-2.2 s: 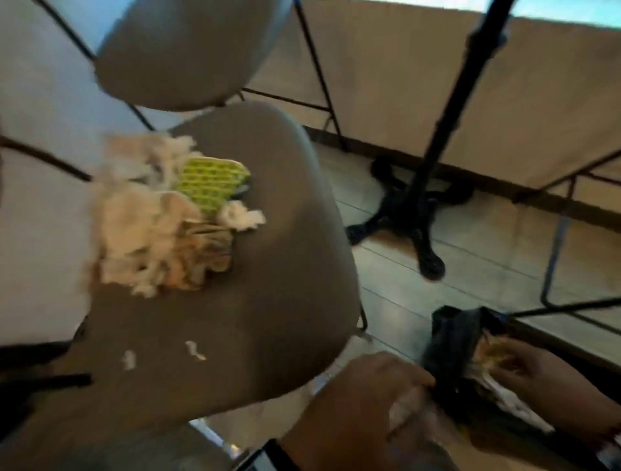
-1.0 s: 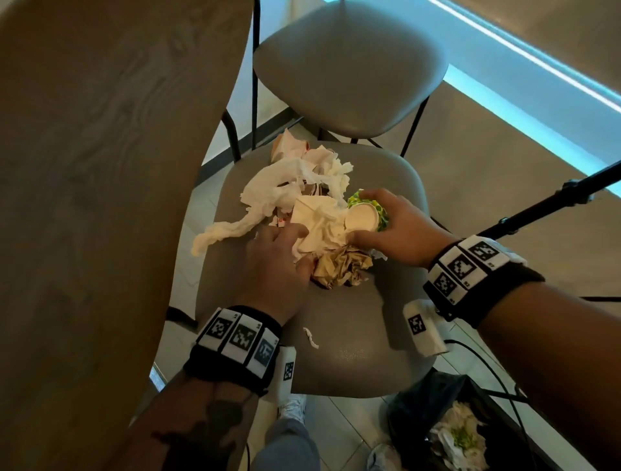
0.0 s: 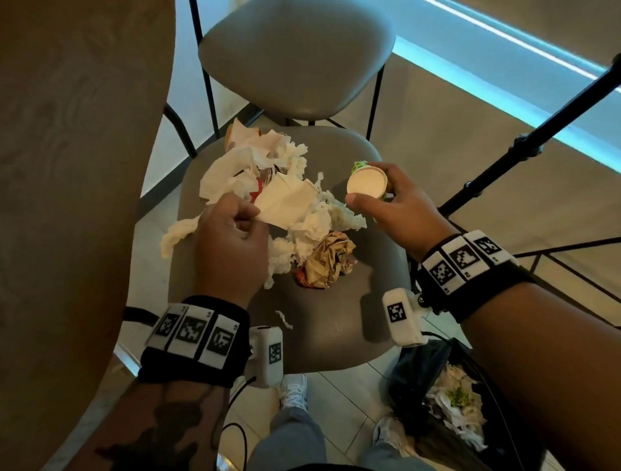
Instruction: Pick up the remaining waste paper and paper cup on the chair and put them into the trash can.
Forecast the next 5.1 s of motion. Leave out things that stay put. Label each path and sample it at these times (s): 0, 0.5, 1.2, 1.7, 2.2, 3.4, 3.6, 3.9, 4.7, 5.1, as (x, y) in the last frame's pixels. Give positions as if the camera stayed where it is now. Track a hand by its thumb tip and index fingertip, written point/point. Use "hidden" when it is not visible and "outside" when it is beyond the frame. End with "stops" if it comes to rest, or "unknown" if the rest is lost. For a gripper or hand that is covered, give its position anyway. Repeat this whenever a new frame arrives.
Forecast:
green patterned paper cup: (368, 183) (485, 212) (530, 457) (481, 413) (463, 397) stops
flat white paper napkin: (284, 200) (401, 176) (527, 428) (474, 397) hidden hidden hidden hidden hidden hidden
crumpled brown and red paper with tissue: (326, 259) (326, 259) hidden hidden hidden (317, 268) (318, 274) (331, 279) (353, 241) (372, 253)
crumpled white tissue wad: (279, 255) (279, 255) (279, 255) (279, 255) (279, 255) (279, 255) (279, 255) (284, 251) (254, 260) (276, 259)
left hand: (256, 215)/(256, 211) (351, 194)/(358, 184) (502, 410)/(509, 411) (475, 402)/(465, 381) (497, 397)/(489, 380) (281, 301)/(237, 232) (297, 278)/(280, 218) (285, 263)/(283, 241) (259, 288)/(250, 271) (276, 286)/(267, 268)
right hand: (347, 195)/(363, 166) (485, 231)/(502, 188) (541, 459)/(550, 451) (501, 425)/(511, 434) (499, 433)/(514, 424) (302, 279)/(310, 244) (305, 290)/(314, 250) (321, 300)/(327, 257) (354, 261)/(355, 226) (369, 274)/(371, 237)

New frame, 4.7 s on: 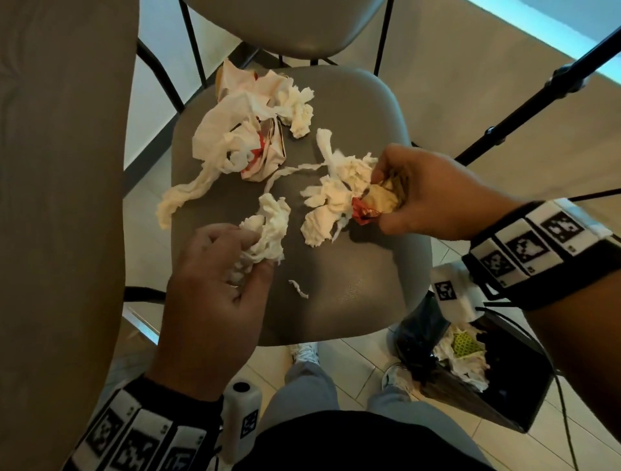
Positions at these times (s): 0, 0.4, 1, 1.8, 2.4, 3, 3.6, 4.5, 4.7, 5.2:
crumpled brown and red paper with tissue: (374, 201) (397, 214) outside (544, 401) hidden hidden hidden hidden hidden hidden
crumpled white tissue wad: (266, 230) (293, 228) (551, 265) (530, 370) hidden hidden hidden hidden hidden hidden
thin twisted tissue strip: (289, 173) (289, 173) (289, 173) (289, 173) (289, 173) (289, 173) (289, 173) (296, 198) (297, 211) (298, 265)
small bunch of white tissue pieces: hidden hidden hidden hidden hidden (325, 214) (325, 214) (332, 173) (338, 186) (506, 223)
left hand: (272, 260)/(260, 241) (292, 257)/(279, 237) (485, 286)/(480, 266) (508, 368)/(509, 359) (489, 374)/(487, 335) (490, 356)/(486, 327) (318, 310)/(272, 241) (283, 216)/(281, 192) (266, 218)/(272, 211) (289, 297)/(291, 285)
right hand: (376, 224)/(376, 184) (394, 238)/(396, 196) outside (537, 411)/(550, 408) (505, 392)/(520, 382) (491, 316)/(488, 305) (314, 256)/(306, 177) (348, 182)/(340, 177) (349, 195)/(347, 191) (500, 249)/(511, 243)

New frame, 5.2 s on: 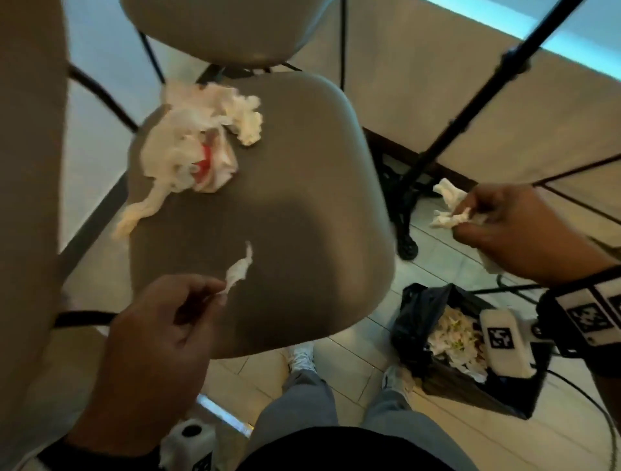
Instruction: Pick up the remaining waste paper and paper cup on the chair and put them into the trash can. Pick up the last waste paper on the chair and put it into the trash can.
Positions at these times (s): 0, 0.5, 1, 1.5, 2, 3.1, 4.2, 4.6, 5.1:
thin twisted tissue strip: (236, 272) (614, 335) (507, 355) hidden hidden hidden hidden hidden hidden
small bunch of white tissue pieces: (452, 206) (574, 364) (513, 375) hidden hidden hidden hidden hidden hidden
long white tissue: (169, 157) (169, 157) (169, 157) (169, 157) (169, 157) (171, 175) (231, 199) (246, 208) (552, 251)
red and white paper wrapper: (212, 148) (212, 148) (212, 148) (212, 148) (212, 148) (204, 136) (284, 169) (295, 182) (575, 257)
left hand: (226, 306)/(226, 293) outside/(617, 364) (499, 352)/(500, 352) (476, 363)/(470, 325) (467, 320)/(463, 289) (210, 167)/(195, 146) (237, 208)/(228, 200) (252, 216)/(246, 210) (566, 277)/(575, 278)
right hand: (446, 232)/(455, 225) (571, 374)/(580, 376) (517, 375)/(514, 375) (504, 370)/(506, 365) (472, 271)/(466, 266) (215, 182)/(199, 128) (302, 224)/(292, 177) (310, 235)/(300, 189) (565, 334)/(581, 276)

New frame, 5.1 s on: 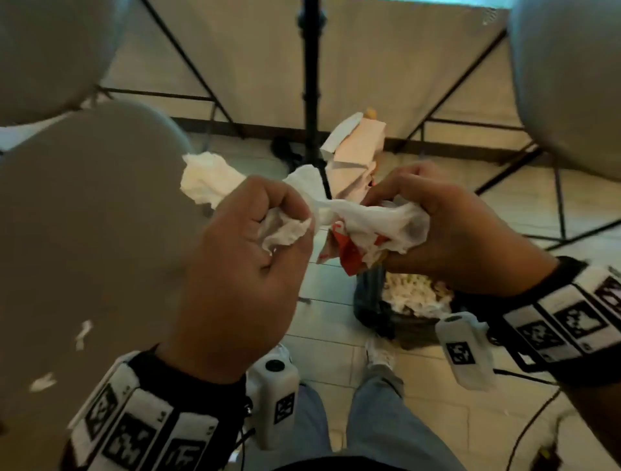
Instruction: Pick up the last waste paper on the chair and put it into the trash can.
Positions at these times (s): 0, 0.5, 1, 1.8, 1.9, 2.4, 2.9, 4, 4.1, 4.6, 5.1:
long white tissue: (286, 204) (457, 268) (427, 281) hidden hidden hidden hidden hidden hidden hidden hidden
red and white paper wrapper: (353, 194) (476, 282) (435, 283) hidden hidden hidden hidden (412, 276) stops
tiny twisted paper scrap: (83, 334) (83, 334) (83, 334) (83, 334) (83, 334) (85, 341) (136, 305) (444, 300) (447, 299) hidden hidden
tiny white paper scrap: (43, 383) (43, 383) (43, 383) (43, 383) (43, 383) (43, 383) (56, 372) (404, 291) (407, 296) hidden hidden
left hand: (311, 224)/(303, 225) (458, 286)/(463, 281) (433, 293)/(421, 269) (283, 335)/(285, 316) (206, 367)/(209, 348) (41, 397)/outside (46, 372)/(57, 365) (406, 291)/(405, 292) (414, 296)/(403, 283) (403, 298)/(385, 265) (339, 328)/(334, 310)
right hand: (373, 271)/(363, 211) (484, 316)/(488, 287) (439, 291)/(453, 275) (362, 286)/(354, 277) (313, 278)/(303, 271) (53, 362)/(46, 350) (109, 308)/(116, 311) (453, 300)/(454, 302) (451, 302)/(448, 296) (447, 307)/(449, 291) (430, 307)/(425, 306)

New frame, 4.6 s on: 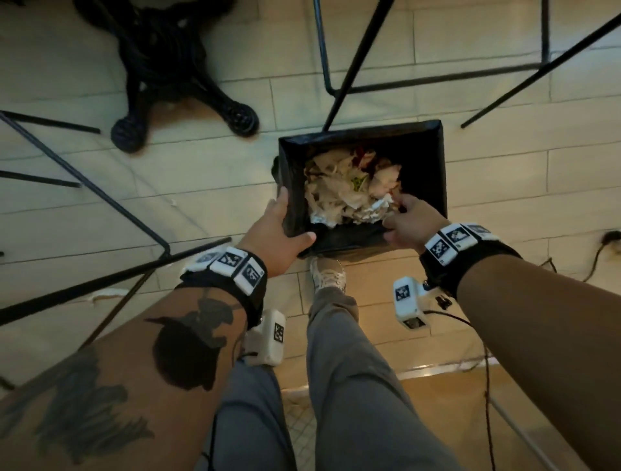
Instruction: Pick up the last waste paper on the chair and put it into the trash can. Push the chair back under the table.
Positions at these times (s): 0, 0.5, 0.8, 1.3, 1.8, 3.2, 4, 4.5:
left hand: (313, 233)/(283, 185) outside/(24, 405) unknown
right hand: (384, 222)/(388, 196) (325, 269)/(315, 269) (132, 440)/(109, 426) unknown

